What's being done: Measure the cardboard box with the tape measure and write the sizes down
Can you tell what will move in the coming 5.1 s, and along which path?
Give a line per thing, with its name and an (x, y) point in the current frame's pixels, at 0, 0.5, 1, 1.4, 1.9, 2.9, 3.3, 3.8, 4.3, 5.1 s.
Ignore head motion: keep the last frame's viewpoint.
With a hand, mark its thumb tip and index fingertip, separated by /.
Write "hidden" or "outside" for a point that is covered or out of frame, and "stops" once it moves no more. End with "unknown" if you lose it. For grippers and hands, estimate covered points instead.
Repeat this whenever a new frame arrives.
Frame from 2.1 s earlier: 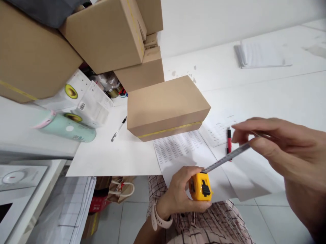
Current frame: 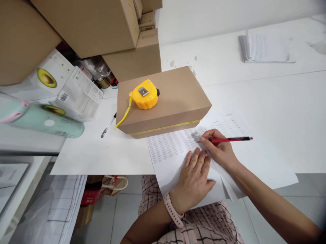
red and black pen: (227, 140) (224, 142) (222, 142) (223, 142) (223, 142) (224, 142) (225, 141) (225, 141) (227, 141) (245, 135)
right hand: (200, 137)/(204, 139) (200, 140)/(209, 146) (199, 140)/(207, 146) (200, 140)/(208, 146) (201, 140)/(208, 146) (201, 140)/(209, 146) (200, 140)/(210, 145) (201, 139)/(210, 145) (204, 138)/(212, 144) (240, 135)/(235, 122)

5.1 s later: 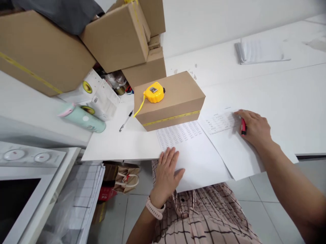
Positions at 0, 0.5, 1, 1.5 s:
left hand: (183, 168)/(179, 152) (175, 172)/(170, 158) (175, 173)/(171, 180) (177, 163)/(171, 173)
right hand: (240, 125)/(234, 114) (251, 122)/(252, 112) (254, 121)/(251, 114) (262, 118)/(256, 112)

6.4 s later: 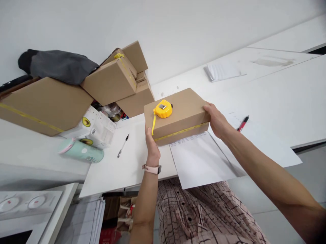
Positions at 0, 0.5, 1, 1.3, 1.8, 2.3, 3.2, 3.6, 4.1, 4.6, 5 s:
yellow tape measure: (164, 109) (164, 109) (164, 109) (167, 102) (167, 101) (150, 107) (130, 119) (135, 117) (135, 118) (134, 117) (194, 160)
right hand: (203, 106)/(199, 103) (204, 106)/(201, 103) (201, 102)/(201, 99) (190, 100)/(185, 95) (176, 86)/(174, 99) (191, 79)/(191, 88) (193, 90)/(199, 96) (190, 94)/(197, 97) (190, 94)/(197, 98) (191, 89)/(198, 93) (171, 86)/(176, 94)

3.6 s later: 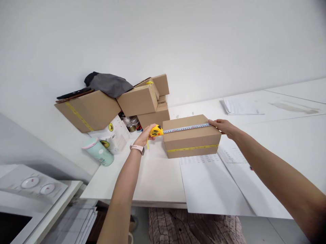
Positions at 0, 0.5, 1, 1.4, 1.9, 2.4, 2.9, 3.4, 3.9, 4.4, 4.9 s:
yellow tape measure: (156, 131) (156, 132) (156, 131) (207, 181) (201, 153) (203, 153) (171, 157) (163, 142) (167, 139) (203, 166) (206, 169)
closed cardboard box with yellow tape: (191, 136) (191, 136) (191, 136) (191, 136) (191, 136) (191, 136) (191, 136) (194, 134) (191, 133) (189, 129) (188, 131)
left hand: (156, 125)/(158, 128) (156, 124)/(158, 129) (155, 125)/(156, 125) (208, 169)/(209, 169) (199, 141)/(204, 147) (202, 143)/(205, 148) (176, 154)/(172, 148) (165, 138)/(162, 136) (167, 138)/(162, 134) (208, 167)/(202, 163) (214, 176)/(205, 170)
right hand: (206, 121)/(212, 125) (206, 121)/(212, 127) (208, 117)/(214, 122) (190, 112)/(193, 119) (190, 112)/(186, 116) (187, 121)/(185, 121) (226, 110)/(218, 113) (213, 115)/(212, 112) (201, 114)/(197, 117) (196, 105)/(196, 118) (189, 110)/(194, 118)

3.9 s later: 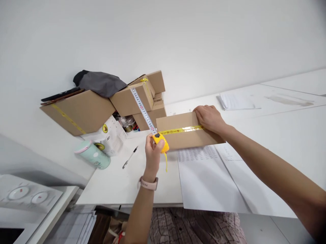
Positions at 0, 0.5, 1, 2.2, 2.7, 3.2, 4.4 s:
yellow tape measure: (161, 142) (201, 172) (206, 178) (208, 181) (200, 199) stops
left hand: (164, 139)/(158, 134) (207, 168)/(201, 162) (214, 176)/(204, 169) (216, 183)/(206, 172) (209, 211)/(196, 184) (210, 214)/(195, 185) (211, 215)/(197, 183)
right hand: (198, 111)/(194, 115) (193, 102)/(193, 115) (186, 108)/(191, 116) (188, 106)/(192, 116) (189, 114)/(194, 121) (198, 137)/(200, 133) (197, 124)/(197, 121)

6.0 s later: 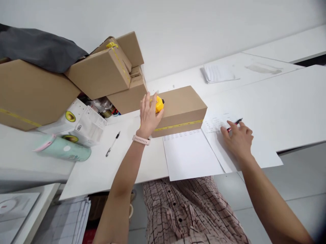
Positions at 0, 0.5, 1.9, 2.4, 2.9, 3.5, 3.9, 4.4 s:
red and black pen: (234, 125) (233, 121) (230, 128) (177, 151) (180, 120) (170, 130) (169, 140) (161, 141)
left hand: (163, 109)/(159, 96) (157, 137)/(145, 131) (172, 183)/(180, 168) (177, 185)/(183, 168) (174, 184)/(183, 169) (176, 182)/(185, 168) (187, 195)/(182, 166) (171, 164)/(168, 152)
right hand: (223, 129)/(226, 124) (234, 130)/(229, 124) (237, 132)/(231, 125) (221, 145)/(210, 138) (187, 112)/(184, 111) (191, 122)/(185, 113) (168, 137)/(170, 141) (165, 142)/(168, 143)

